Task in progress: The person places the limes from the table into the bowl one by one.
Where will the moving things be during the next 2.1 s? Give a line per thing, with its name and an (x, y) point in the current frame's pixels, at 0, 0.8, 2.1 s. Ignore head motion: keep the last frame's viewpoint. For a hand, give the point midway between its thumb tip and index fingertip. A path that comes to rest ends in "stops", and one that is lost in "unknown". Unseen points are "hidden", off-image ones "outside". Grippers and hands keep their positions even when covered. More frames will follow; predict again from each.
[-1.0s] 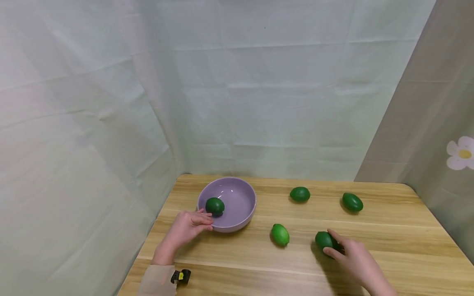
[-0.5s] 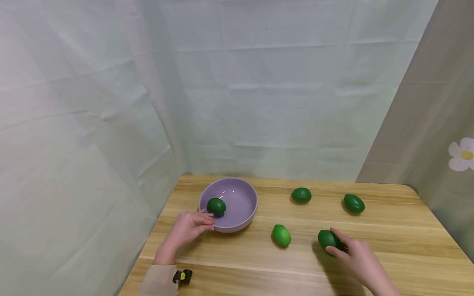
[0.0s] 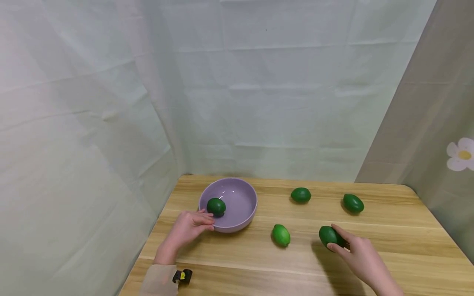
dark green lime: (330, 237) (326, 232) (324, 225)
right hand: (321, 236) (318, 231) (316, 224)

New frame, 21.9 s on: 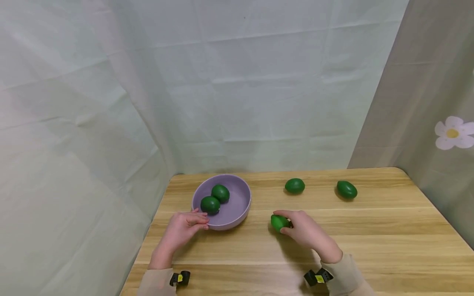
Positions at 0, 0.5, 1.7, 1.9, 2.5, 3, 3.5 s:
bright green lime: (280, 223) (276, 222) (271, 210) (266, 207) (255, 205) (245, 209) (236, 208)
right hand: (270, 223) (266, 223) (261, 210) (256, 206) (247, 205) (236, 209) (227, 209)

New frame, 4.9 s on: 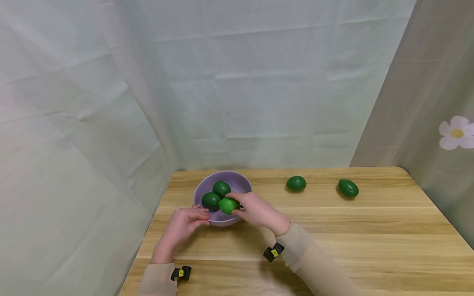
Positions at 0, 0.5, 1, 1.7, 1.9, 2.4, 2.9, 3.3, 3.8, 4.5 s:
bright green lime: (229, 206) (225, 208) (224, 209) (224, 211) (223, 212) (220, 214) stops
right hand: (220, 205) (216, 207) (215, 209) (214, 212) (213, 213) (211, 214) (210, 215) (208, 215) (210, 213) (213, 205)

